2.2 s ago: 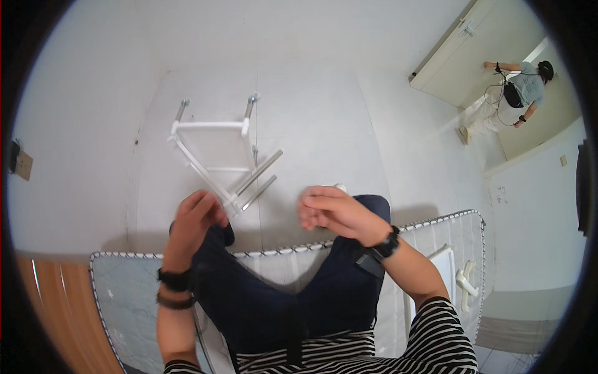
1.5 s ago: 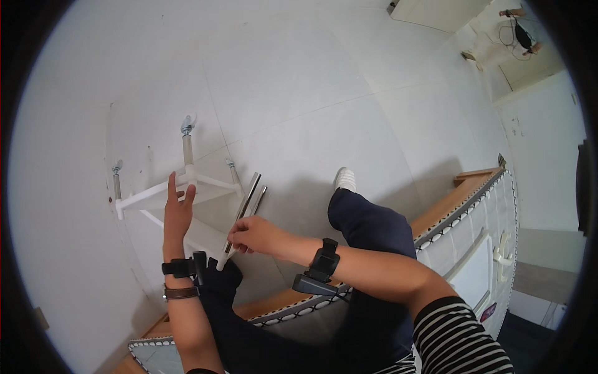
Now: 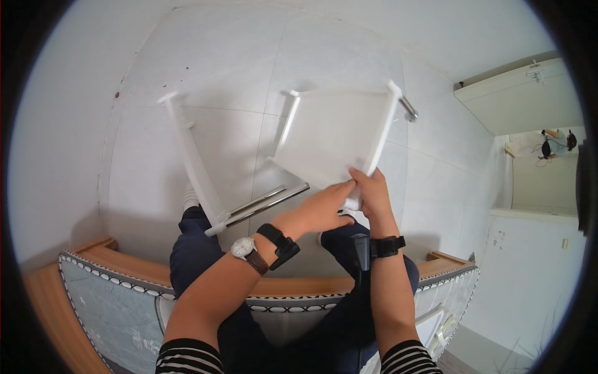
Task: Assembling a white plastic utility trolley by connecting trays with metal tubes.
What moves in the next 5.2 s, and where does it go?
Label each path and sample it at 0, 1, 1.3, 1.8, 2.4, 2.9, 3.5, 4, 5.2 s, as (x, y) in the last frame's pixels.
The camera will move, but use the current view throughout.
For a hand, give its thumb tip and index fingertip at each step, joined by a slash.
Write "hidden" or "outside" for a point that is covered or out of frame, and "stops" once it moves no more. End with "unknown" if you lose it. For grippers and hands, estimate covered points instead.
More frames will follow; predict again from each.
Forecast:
white tray with caster wheels: (336, 136) (331, 148) (312, 155) (303, 161) stops
white plastic tray: (194, 164) (194, 161) (183, 148) (162, 150) (152, 148) (193, 142) hidden hidden hidden
metal tube: (269, 203) (271, 199) (265, 164) (226, 182) (215, 200) (234, 179) outside hidden hidden
metal tube: (257, 200) (252, 199) (250, 198) (225, 207) (214, 224) (191, 239) (129, 309) outside outside
left hand: (351, 220)/(354, 181) (235, 228)/(234, 212) (222, 197)/(217, 191) (179, 197)/(181, 198) (170, 201)/(174, 197) (180, 199)/(161, 165) unknown
right hand: (352, 167)/(352, 165) (326, 200)/(322, 199) (289, 212)/(281, 211) (308, 225)/(305, 222) (227, 214)/(221, 192) (247, 200)/(256, 205) (186, 360)/(239, 351) outside outside

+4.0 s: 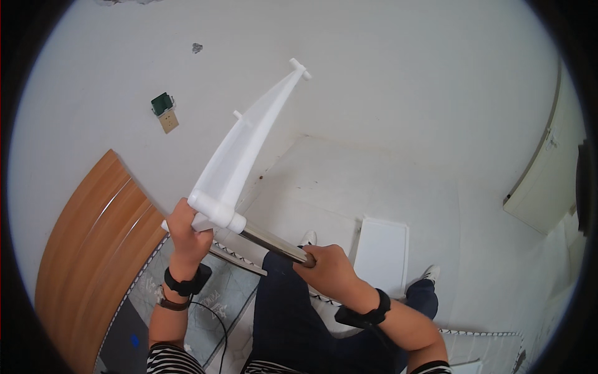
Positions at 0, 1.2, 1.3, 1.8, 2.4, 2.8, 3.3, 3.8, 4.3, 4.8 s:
white plastic tray: (238, 154) (223, 192) (224, 196) (231, 193) (253, 205) (256, 207) (239, 256) (260, 255) (277, 246) (282, 247)
metal tube: (278, 245) (260, 289) (260, 290) (256, 293) (267, 289) (268, 289) (238, 309) (250, 307) (261, 290) (271, 293)
metal tube: (238, 261) (219, 288) (220, 291) (222, 289) (234, 304) (237, 300) (215, 337) (238, 333) (250, 320) (252, 322)
left hand: (207, 218)/(205, 209) (193, 242)/(184, 233) (190, 241)/(182, 231) (198, 247)/(193, 238) (211, 249)/(205, 246) (211, 254)/(207, 245) (200, 296)/(193, 283) (233, 283)/(237, 274) (247, 265)/(245, 258) (254, 265)/(254, 257)
right hand: (291, 265)/(308, 268) (274, 314)/(295, 313) (272, 316)/(293, 316) (245, 309)/(266, 308) (258, 302)/(274, 309) (261, 300)/(274, 302) (234, 321)/(243, 323) (248, 320)/(256, 323) (258, 307)/(265, 311) (261, 310)/(271, 315)

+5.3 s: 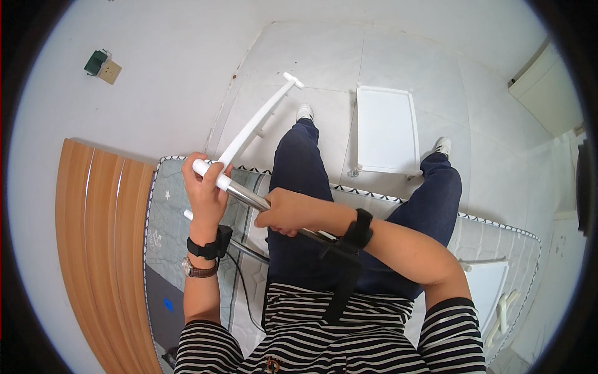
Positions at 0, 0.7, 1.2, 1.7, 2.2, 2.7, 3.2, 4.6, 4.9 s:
white plastic tray: (250, 131) (212, 127) (170, 147) (202, 132) (272, 108) (359, 149) (366, 148) (383, 132) (378, 129)
metal tube: (257, 202) (229, 202) (406, 158) (438, 305) hidden hidden hidden hidden hidden
metal tube: (247, 250) (237, 244) (215, 239) (259, 247) (339, 254) (373, 271) (382, 262) (384, 219) (380, 216)
left hand: (227, 171)/(221, 163) (199, 173)/(191, 168) (132, 187)/(127, 185) unknown
right hand: (261, 220)/(276, 222) (240, 217)/(251, 210) (399, 187)/(406, 185) (435, 299)/(445, 298) (418, 275)/(428, 260) (362, 277)/(369, 261) (373, 265)/(378, 260) (375, 222)/(393, 228) (373, 219)/(392, 227)

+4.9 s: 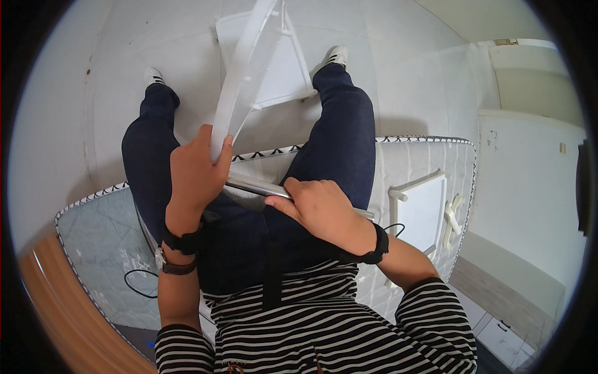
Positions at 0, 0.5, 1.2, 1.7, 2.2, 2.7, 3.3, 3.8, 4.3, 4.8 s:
white plastic tray: (243, 79) (250, 78) (251, 81) (248, 81) (240, 79) (232, 63) (194, 89) (98, 63) (142, 21) (278, 101)
metal tube: (280, 193) (279, 190) (271, 192) (275, 188) (272, 188) (275, 191) (283, 276) (385, 206) (368, 256) hidden
left hand: (230, 139)/(217, 141) (235, 143)/(223, 144) (233, 145)/(224, 144) (235, 150)/(227, 149) (226, 143)/(217, 148) (221, 149)/(209, 150) (166, 179)/(157, 173) (82, 168)/(84, 160) (127, 125)/(121, 123) (166, 194)/(169, 183)
right hand: (273, 202)/(300, 198) (276, 203)/(299, 201) (275, 193)/(299, 209) (277, 200)/(296, 201) (269, 199)/(296, 196) (278, 202)/(305, 197) (283, 255)/(309, 291) (379, 214)/(380, 208) (374, 243)/(386, 233) (392, 114)/(335, 106)

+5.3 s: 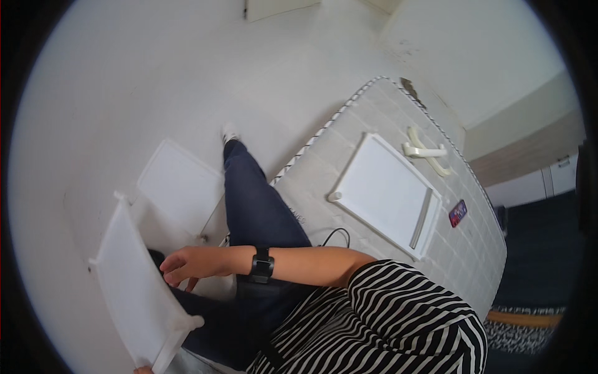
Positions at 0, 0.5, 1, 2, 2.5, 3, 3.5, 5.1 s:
white plastic tray: (138, 285) outside hidden hidden hidden hidden hidden hidden
metal tube: (335, 261) (335, 261) (335, 261) (359, 251) hidden hidden hidden hidden
metal tube: hidden hidden (330, 249) (366, 251) hidden hidden hidden hidden
bunch of metal tubes: (421, 219) (421, 219) (421, 219) (421, 219) (431, 213) (335, 151) (323, 168) (424, 179)
left hand: (154, 369)/(149, 366) outside outside (212, 249)/(210, 240) (211, 255)/(206, 248) (211, 253)/(207, 246) (212, 255)/(208, 248) (210, 256)/(206, 252)
right hand: (172, 274)/(169, 267) (217, 282)/(218, 276) (267, 255)/(266, 250) (366, 269)/(369, 262) (423, 226)/(427, 227) (346, 173)/(353, 161) (348, 185)/(352, 173) (411, 186)/(415, 185)

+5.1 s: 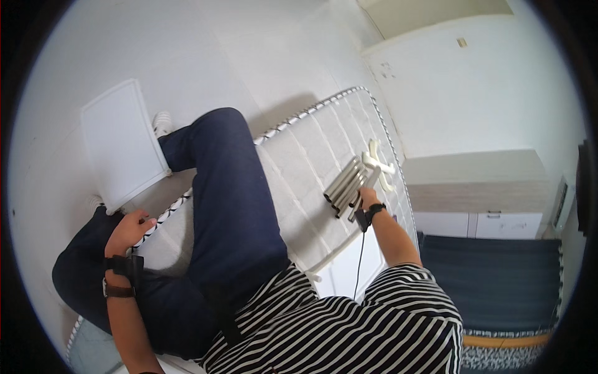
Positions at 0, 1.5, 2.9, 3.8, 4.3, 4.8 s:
white plastic tray: (350, 269) (350, 269) (350, 269) (336, 257) (361, 260) (358, 251)
bunch of metal tubes: (350, 185) (291, 182) (304, 180) stops
left hand: (141, 231)/(134, 226) (132, 232)/(126, 224) (122, 216)/(146, 201) (110, 198)/(119, 204) (113, 196)/(121, 202) (105, 194)/(115, 198)
right hand: (338, 188)/(340, 188) (297, 189)/(304, 173) (148, 241)/(151, 225) (306, 292)/(315, 286) (345, 288)/(353, 292) (312, 254)/(312, 255)

